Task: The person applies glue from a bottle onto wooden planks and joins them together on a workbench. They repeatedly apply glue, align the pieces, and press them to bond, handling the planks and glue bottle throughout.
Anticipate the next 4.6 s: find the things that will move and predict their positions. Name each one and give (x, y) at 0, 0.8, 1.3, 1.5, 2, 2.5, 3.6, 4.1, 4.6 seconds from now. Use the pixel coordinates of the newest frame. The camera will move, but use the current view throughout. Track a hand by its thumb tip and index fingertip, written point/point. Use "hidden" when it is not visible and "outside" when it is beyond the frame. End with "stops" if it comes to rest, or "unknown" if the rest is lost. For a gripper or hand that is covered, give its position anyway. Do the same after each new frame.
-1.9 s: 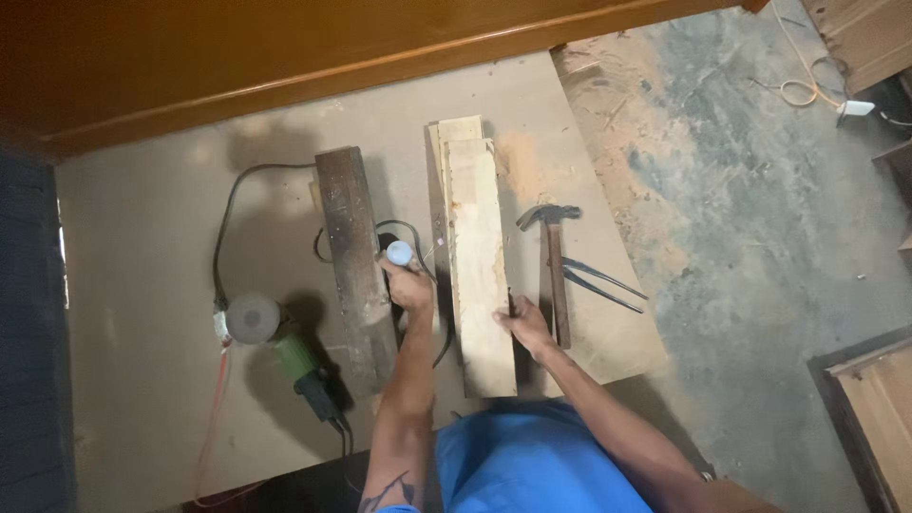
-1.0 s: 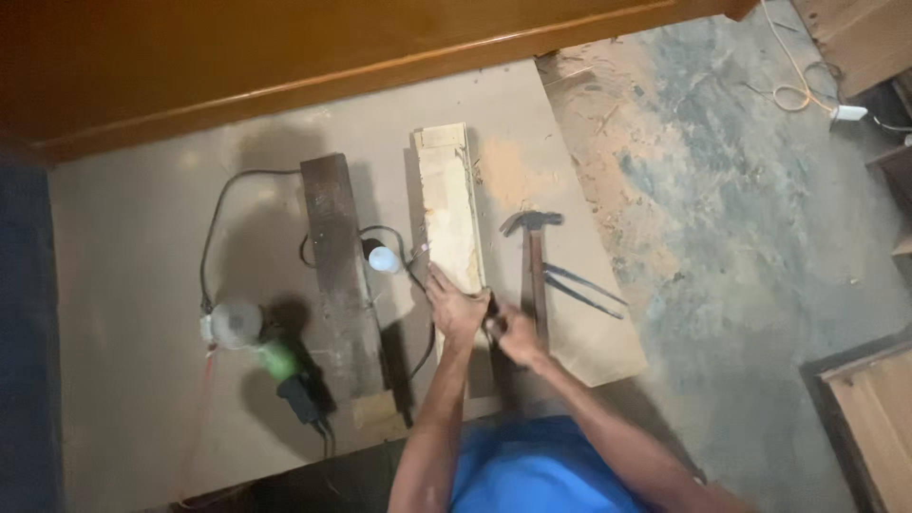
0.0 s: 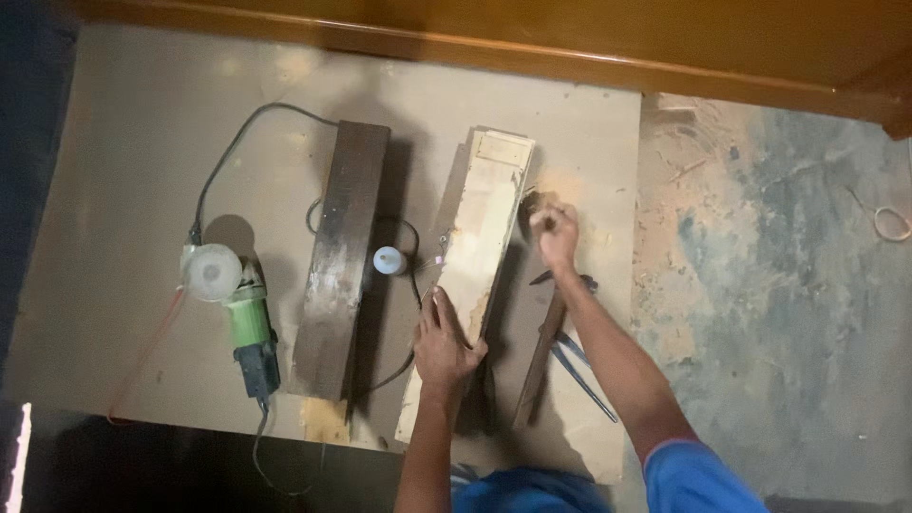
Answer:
right hand: (540, 211)/(553, 207) (502, 245)/(497, 242) (531, 240)/(527, 233) (512, 236)/(509, 237) (496, 239)/(509, 237) (493, 239)/(511, 230) (507, 252)/(519, 224) (496, 240)/(512, 227) (502, 225)/(511, 225)

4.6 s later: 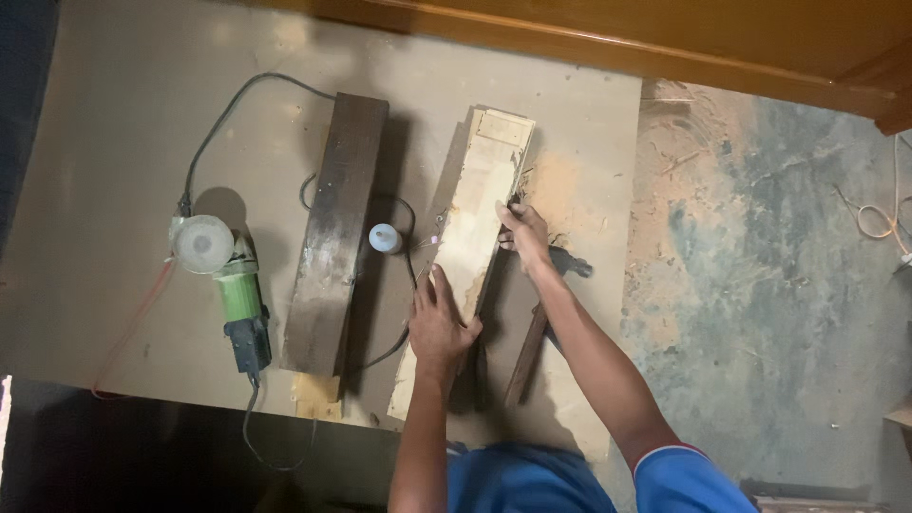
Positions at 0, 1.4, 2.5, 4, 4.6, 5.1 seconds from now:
small white glue bottle: (383, 238) (383, 238) (529, 228) (534, 237) stops
right hand: (499, 205)/(508, 206) (471, 234)/(472, 212) (519, 245)/(539, 217) (526, 242)/(532, 235) stops

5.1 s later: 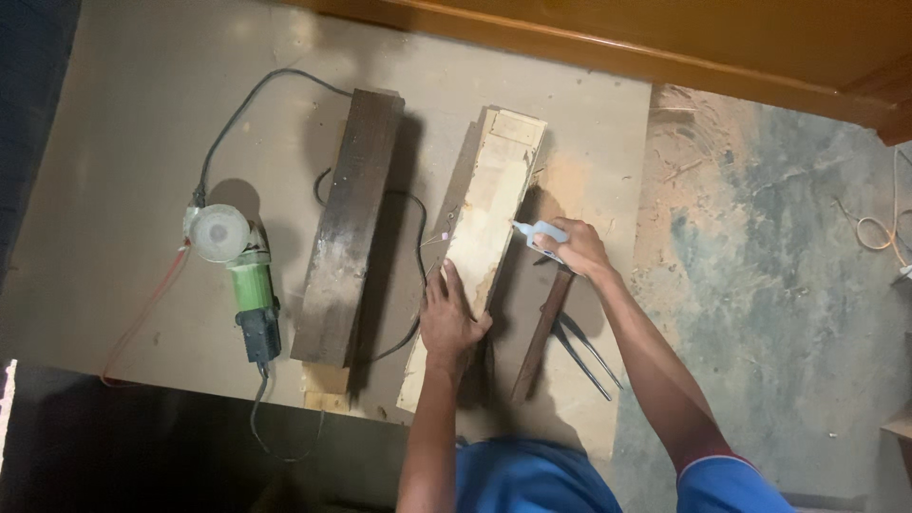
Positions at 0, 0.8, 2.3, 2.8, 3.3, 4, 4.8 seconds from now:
small white glue bottle: (544, 235) (544, 236) (517, 298) stops
wooden plank with one pale and one dark face: (467, 265) (467, 265) (464, 273) (453, 292) (444, 303) (453, 301) (450, 310)
left hand: (487, 314)/(448, 259) (486, 314)/(448, 259) (479, 312)/(440, 260) (427, 336)/(432, 291) (440, 318)/(434, 313) (457, 317)/(445, 303) (455, 316)/(437, 305)
right hand: (534, 236)/(543, 233) (536, 236)/(542, 229) (502, 311)/(527, 288) (565, 236)/(584, 211) (549, 211)/(558, 175) (547, 194)/(545, 190) (450, 233)/(452, 233)

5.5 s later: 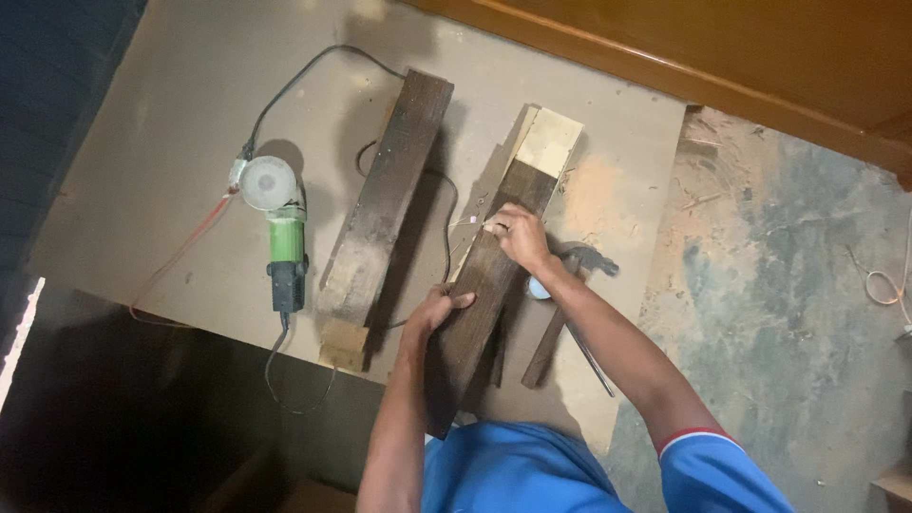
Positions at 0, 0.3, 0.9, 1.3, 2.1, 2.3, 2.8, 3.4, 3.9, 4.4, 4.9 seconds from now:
wooden plank with one pale and one dark face: (480, 292) (485, 284) (482, 268) stops
left hand: (477, 297)/(468, 288) (484, 288)/(462, 270) (466, 269)/(455, 255) (496, 256)/(485, 219) (501, 242)/(503, 213) (501, 242)/(497, 200) (502, 241)/(507, 211) (507, 267)/(467, 233) (510, 261)/(513, 216) (508, 264)/(498, 209) (478, 295)/(434, 261)
right hand: (485, 224)/(489, 226) (504, 231)/(497, 224) (513, 247)/(498, 221) (522, 245)/(502, 222) (577, 216)/(598, 184) (588, 207)/(592, 202) (573, 207)/(573, 202) (503, 212)/(503, 214) (601, 221)/(600, 217) (601, 281)/(600, 282) (529, 289)/(550, 256)

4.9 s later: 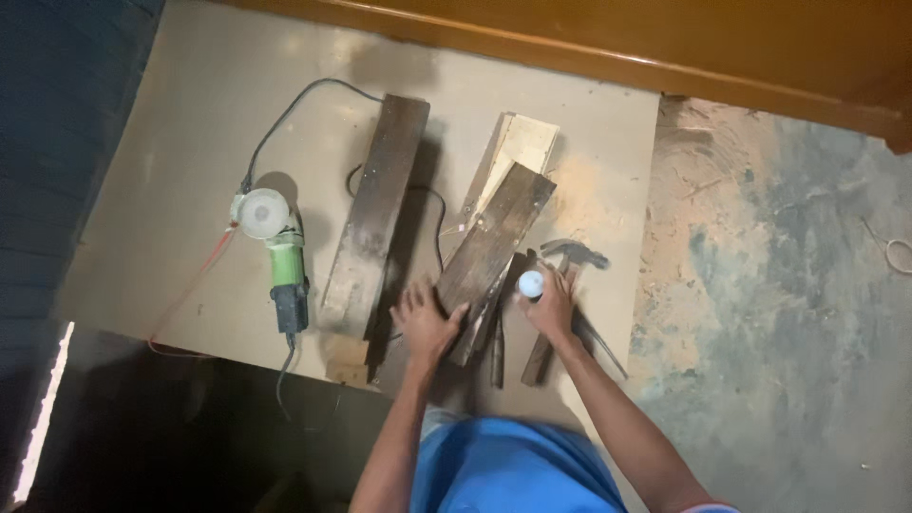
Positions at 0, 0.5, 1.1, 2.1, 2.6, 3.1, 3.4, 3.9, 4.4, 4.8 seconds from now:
small white glue bottle: (532, 285) (471, 303) (458, 223) (459, 215) stops
left hand: (468, 305)/(425, 276) (466, 320)/(460, 280) (447, 235)/(456, 211) (446, 224)/(462, 201) (439, 219)/(463, 202) (441, 218)/(463, 200) (441, 221)/(463, 198) (443, 210)/(465, 197) stops
right hand: (520, 294)/(538, 261) (442, 314)/(479, 293) (429, 319)/(478, 277) stops

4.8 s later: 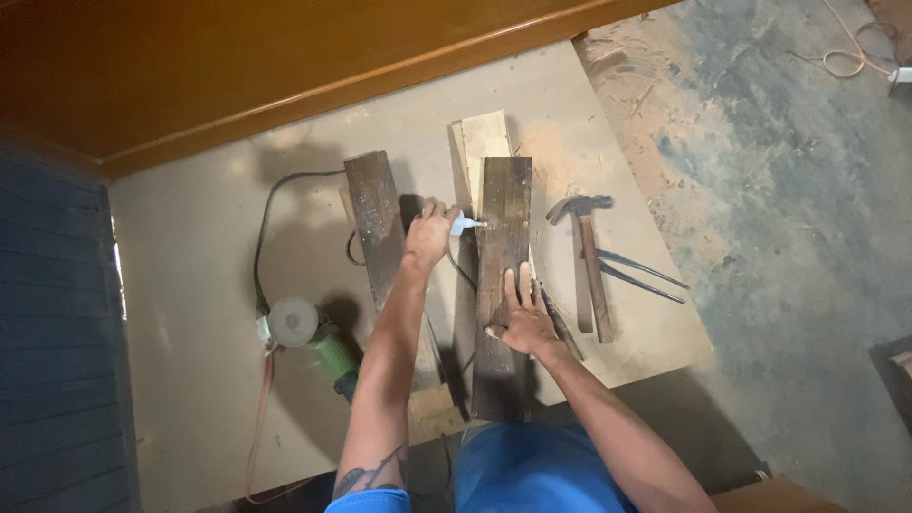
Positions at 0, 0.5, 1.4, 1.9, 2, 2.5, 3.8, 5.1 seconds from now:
small white glue bottle: (459, 224) (460, 223) (461, 224) (463, 229) (465, 230) (463, 232) (435, 274) (435, 274)
left hand: (445, 228)/(456, 210) (443, 229)/(455, 209) (445, 228)/(456, 211) (457, 245)/(458, 218) (458, 245)/(460, 220) (454, 249)/(456, 222) (532, 296)/(465, 287) (531, 283)/(470, 276)
right hand: (490, 330)/(508, 272) (488, 329)/(508, 270) (488, 331)/(509, 273) (490, 328)/(508, 271) (490, 330)/(508, 273) (490, 331)/(508, 274) (536, 186)/(528, 171) (522, 220)/(506, 217)

